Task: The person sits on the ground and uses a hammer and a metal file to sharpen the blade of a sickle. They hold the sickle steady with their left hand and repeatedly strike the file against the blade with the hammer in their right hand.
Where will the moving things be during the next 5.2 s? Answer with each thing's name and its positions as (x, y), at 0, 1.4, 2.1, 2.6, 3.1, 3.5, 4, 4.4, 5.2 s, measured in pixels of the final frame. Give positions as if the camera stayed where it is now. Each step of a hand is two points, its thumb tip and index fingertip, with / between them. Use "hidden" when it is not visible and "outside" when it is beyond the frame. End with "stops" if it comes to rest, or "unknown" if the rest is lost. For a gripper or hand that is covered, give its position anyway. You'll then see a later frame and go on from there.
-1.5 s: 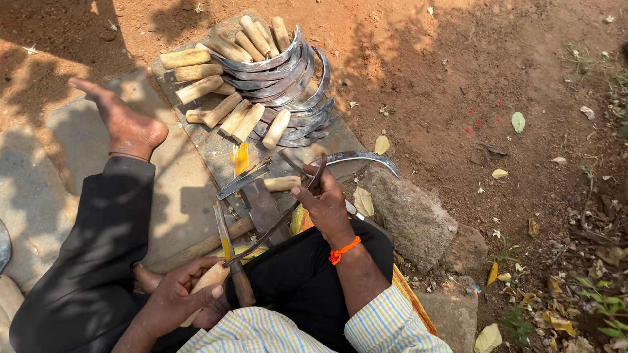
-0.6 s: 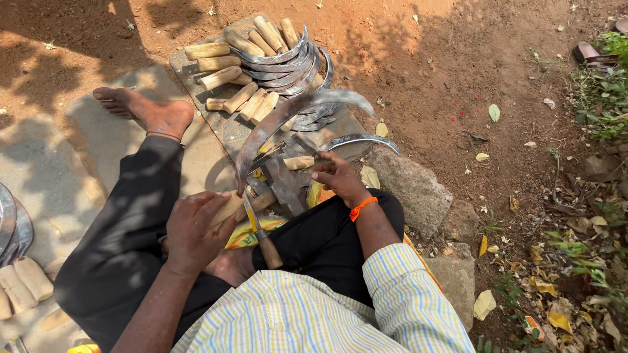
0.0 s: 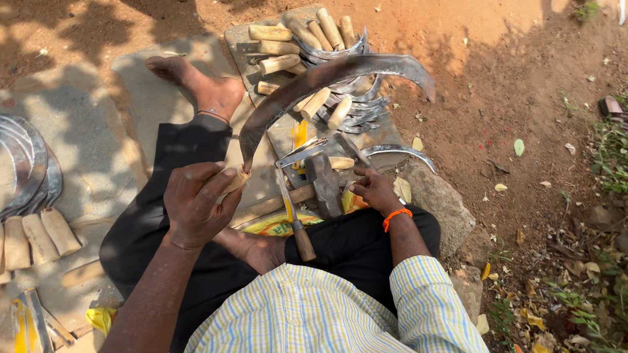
curved sickle with wooden handle: (366, 92) (366, 92) (366, 92) (366, 92) (366, 92) (366, 92) (391, 92) (364, 159) (315, 232)
left hand: (241, 185)/(232, 171) (190, 210)/(168, 221) (181, 208)/(153, 215) (162, 212)/(140, 226) (177, 187)/(145, 192) (326, 139)/(312, 120) (361, 122)/(358, 126) (299, 214)/(298, 193) (253, 306)/(244, 286)
right hand: (351, 187)/(356, 169) (198, 241)/(180, 263) (230, 246)/(226, 253) (325, 194)/(326, 193) (292, 233)/(301, 221) (284, 247)/(290, 232) (282, 244)/(287, 232) (307, 218)/(309, 213) (338, 197)/(326, 193)

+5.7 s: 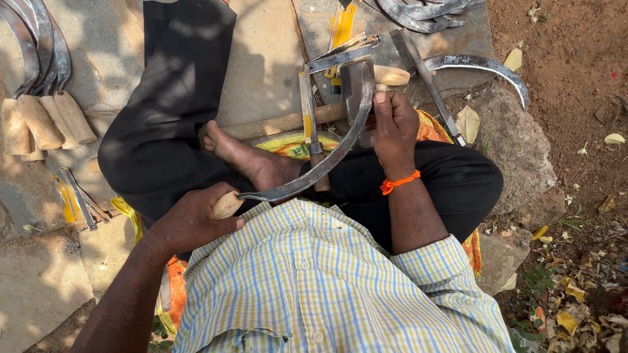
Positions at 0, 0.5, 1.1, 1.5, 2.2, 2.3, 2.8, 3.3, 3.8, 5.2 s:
curved sickle with wooden handle: (332, 161) (265, 114) (245, 154) (247, 150) (251, 149) (252, 151) (250, 151) (202, 83) (337, 93) (329, 105)
yellow-marked file with wooden handle: (311, 131) (311, 131) (335, 117) (335, 118) (332, 124) (284, 177) (315, 128) (334, 156) (452, 142) (322, 88)
left hand: (245, 226)/(241, 199) (229, 212)/(222, 172) (234, 243)/(235, 212) (231, 240)/(237, 209) (234, 239)/(242, 201) (233, 234)/(241, 198) (236, 233)/(244, 196) (228, 193)/(207, 146) (278, 81)/(293, 76) (331, 98)/(316, 95)
right hand: (382, 92)/(373, 101) (338, 128)/(366, 88) (343, 134)/(347, 98) (342, 145)/(342, 112) (344, 136)/(344, 104) (311, 187)/(296, 154) (325, 157)/(317, 126) (333, 169)/(338, 135) (440, 171)/(466, 135) (344, 131)/(340, 99)

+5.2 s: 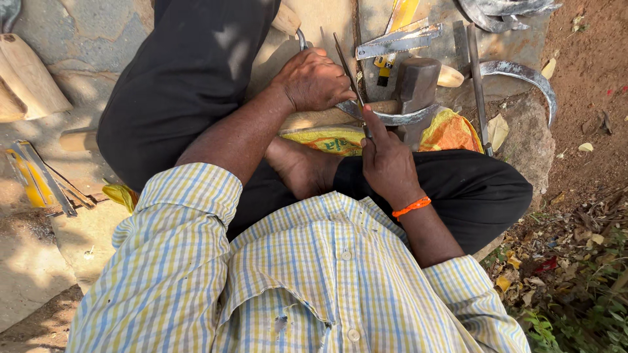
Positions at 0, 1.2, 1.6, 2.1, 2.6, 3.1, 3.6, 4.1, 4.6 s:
yellow-marked file with wooden handle: (358, 98) (404, 126) (381, 152) (365, 117) (382, 151) (376, 147) (366, 126) (350, 93) (351, 96)
right hand: (366, 144)/(370, 108) (401, 194)/(422, 151) (391, 195)/(394, 156) (371, 168)/(375, 131) (392, 193)/(396, 154) (384, 193)/(386, 155) (372, 170)/(376, 135) (358, 140)/(362, 107) (355, 143)/(363, 106)

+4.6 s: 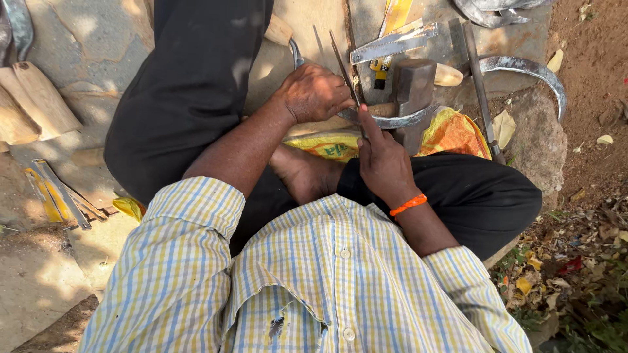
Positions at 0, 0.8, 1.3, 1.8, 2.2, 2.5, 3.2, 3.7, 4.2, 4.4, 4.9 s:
yellow-marked file with wooden handle: (354, 96) (348, 88) (348, 98) (379, 101) (363, 119) (373, 149) (349, 104) (360, 126) (368, 153) (349, 104) (348, 106)
right hand: (361, 143)/(366, 106) (359, 142)/(363, 106) (358, 145)/(361, 108) (385, 145)/(391, 104) (372, 157)/(371, 122) (381, 187)/(381, 149) (358, 145)/(359, 108) (366, 171)/(370, 133) (374, 187)/(377, 149) (360, 151)/(363, 115) (352, 149)/(357, 112)

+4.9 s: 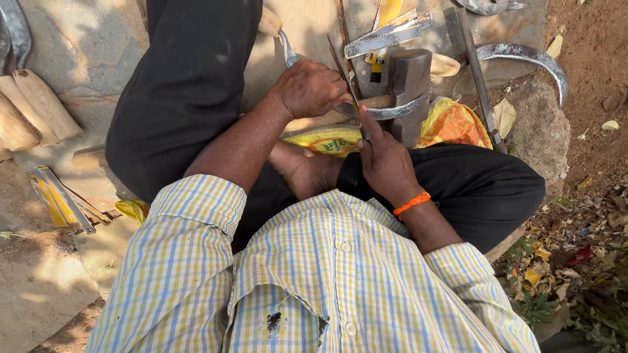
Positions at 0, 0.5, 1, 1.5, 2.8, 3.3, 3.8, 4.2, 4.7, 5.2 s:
yellow-marked file with wooden handle: (355, 101) (380, 99) (374, 118) (385, 145) (382, 149) (370, 130) (356, 99) (381, 153) (394, 142) (391, 146)
left hand: (347, 99)/(331, 92) (357, 94)/(337, 94) (360, 98)/(341, 92) (355, 99)/(338, 93) (353, 98)/(337, 93) (352, 102)/(336, 98) (352, 102)/(335, 97) (351, 99)/(335, 93) (361, 92)/(344, 90) (359, 97)/(340, 92)
right hand: (361, 144)/(365, 107) (386, 141)/(392, 100) (385, 163)/(386, 125) (392, 188)/(394, 148) (390, 193)/(392, 152) (377, 170)/(379, 133) (367, 147)/(370, 110) (390, 188)/(392, 148) (401, 171)/(401, 131) (400, 188)/(400, 147)

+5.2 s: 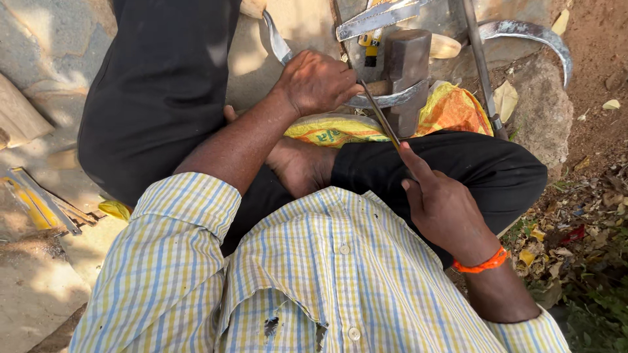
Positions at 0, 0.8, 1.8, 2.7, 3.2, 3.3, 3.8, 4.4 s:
yellow-marked file with wooden handle: (394, 140) (390, 142) (360, 88) (361, 91) (366, 109) (381, 141) (375, 138) (362, 96)
right hand: (405, 183)/(403, 141) (400, 186)/(400, 143) (377, 144)/(378, 105) (368, 131)/(370, 90) (373, 149)/(376, 108) (390, 183)/(392, 142) (384, 180)/(386, 138) (370, 141)/(373, 102)

